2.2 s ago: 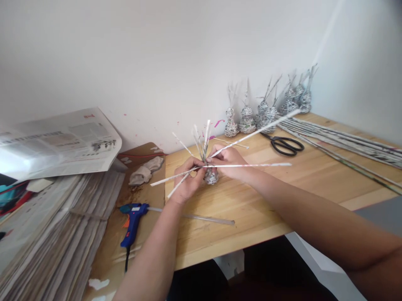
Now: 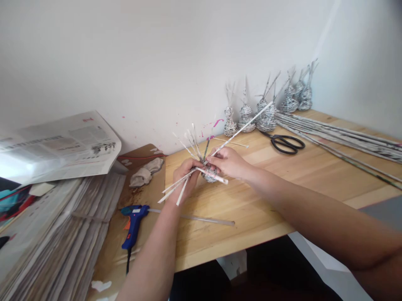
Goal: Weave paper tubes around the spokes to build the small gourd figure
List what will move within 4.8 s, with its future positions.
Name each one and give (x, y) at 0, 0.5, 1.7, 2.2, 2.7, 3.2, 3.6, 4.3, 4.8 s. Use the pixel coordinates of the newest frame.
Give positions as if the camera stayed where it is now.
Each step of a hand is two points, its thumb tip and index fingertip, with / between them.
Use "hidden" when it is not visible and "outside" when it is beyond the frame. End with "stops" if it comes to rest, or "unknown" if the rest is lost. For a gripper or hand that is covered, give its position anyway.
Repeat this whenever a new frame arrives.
right hand: (204, 159)/(208, 163) (203, 163)/(210, 163) (204, 162)/(209, 164) (205, 161)/(207, 162) (210, 161)/(199, 158) (207, 162)/(205, 161) (207, 162)/(208, 160) (208, 161)/(201, 161) (213, 162)/(205, 163)

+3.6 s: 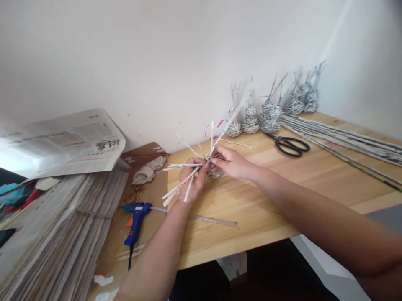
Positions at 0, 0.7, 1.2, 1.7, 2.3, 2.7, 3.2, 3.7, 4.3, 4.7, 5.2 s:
left hand: (208, 165)/(206, 165) (208, 164)/(206, 166) (209, 165)/(207, 165) (207, 165)/(206, 158) (205, 162)/(203, 156) (205, 163)/(196, 153) (205, 161)/(199, 161) (205, 165)/(207, 163) (206, 163)/(207, 162) (205, 158)/(202, 157) (207, 159)/(209, 158)

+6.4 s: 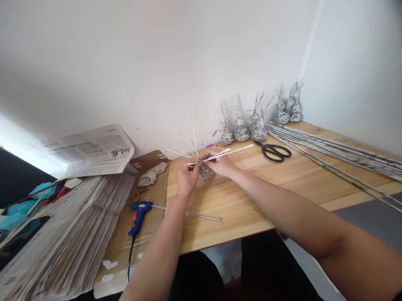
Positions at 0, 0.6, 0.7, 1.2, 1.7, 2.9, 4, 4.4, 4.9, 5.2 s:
unfinished woven paper gourd with long spokes: (205, 170) (205, 169) (205, 169) (206, 170) (204, 170) (204, 170) (204, 173) (201, 178) (199, 174) (198, 175)
left hand: (201, 163)/(201, 162) (201, 159)/(199, 164) (201, 158)/(198, 162) (202, 158)/(197, 162) (199, 158)/(195, 157) (199, 162)/(199, 160) (198, 161)/(200, 160) (194, 160)/(198, 162) (188, 158)/(193, 158) (182, 157)/(192, 159)
right hand: (202, 163)/(203, 161) (203, 160)/(203, 160) (203, 161)/(204, 160) (203, 161)/(205, 159) (202, 162)/(203, 161) (204, 158)/(206, 157) (200, 162)/(206, 167) (201, 164)/(205, 169) (200, 166)/(199, 170) (198, 170)/(198, 173)

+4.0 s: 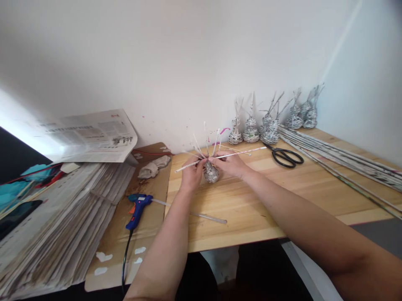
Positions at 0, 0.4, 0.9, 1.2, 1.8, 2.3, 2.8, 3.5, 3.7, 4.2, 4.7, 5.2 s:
left hand: (206, 159)/(208, 157) (202, 157)/(205, 160) (197, 154)/(200, 155) (191, 153)/(200, 155) (203, 171)/(202, 157) (204, 167)/(205, 166) (199, 165)/(197, 158) (198, 163)/(200, 157) (199, 168)/(203, 157) (202, 167)/(206, 163) stops
right hand: (209, 159)/(213, 166) (209, 162)/(212, 167) (208, 164)/(206, 168) (206, 168)/(205, 171) (206, 167)/(205, 170) (207, 165)/(208, 170) unknown

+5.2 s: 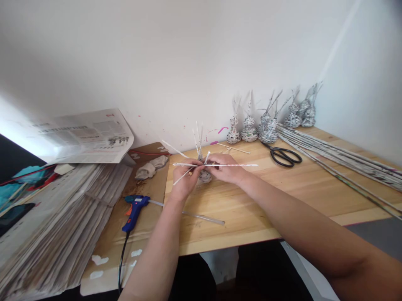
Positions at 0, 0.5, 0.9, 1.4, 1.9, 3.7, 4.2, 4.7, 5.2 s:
left hand: (203, 166)/(203, 166) (203, 167)/(202, 168) (203, 167)/(202, 166) (198, 163)/(194, 162) (200, 164)/(197, 164) (201, 165)/(202, 165) (205, 168)/(203, 167) (203, 167)/(202, 166) (208, 170)/(207, 168)
right hand: (205, 167)/(203, 167) (203, 167)/(203, 168) (205, 168)/(202, 164) (208, 158)/(209, 157) (205, 163)/(211, 168) (211, 151)/(208, 156) (202, 157)/(203, 161) (202, 162)/(203, 160) (203, 158)/(206, 160)

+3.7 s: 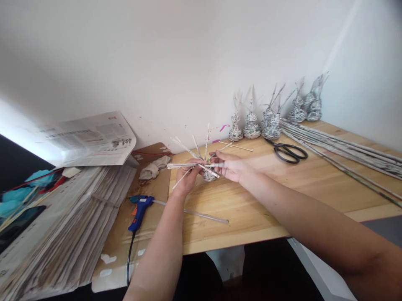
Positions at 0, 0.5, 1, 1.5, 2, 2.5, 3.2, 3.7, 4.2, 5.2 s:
left hand: (203, 165)/(205, 165) (207, 167)/(205, 166) (205, 166)/(204, 165) (210, 169)/(209, 167) (207, 164)/(203, 162) (204, 162)/(202, 163) (207, 165)/(205, 165) (209, 168)/(204, 159) (207, 167)/(198, 160) (204, 161)/(197, 163)
right hand: (213, 150)/(210, 155) (204, 157)/(205, 160) (204, 161)/(205, 159) (205, 157)/(208, 159) (208, 152)/(213, 155) (208, 155)/(211, 156) (208, 158)/(206, 161) (207, 162)/(206, 165) (208, 161)/(207, 166) (207, 163)/(203, 166)

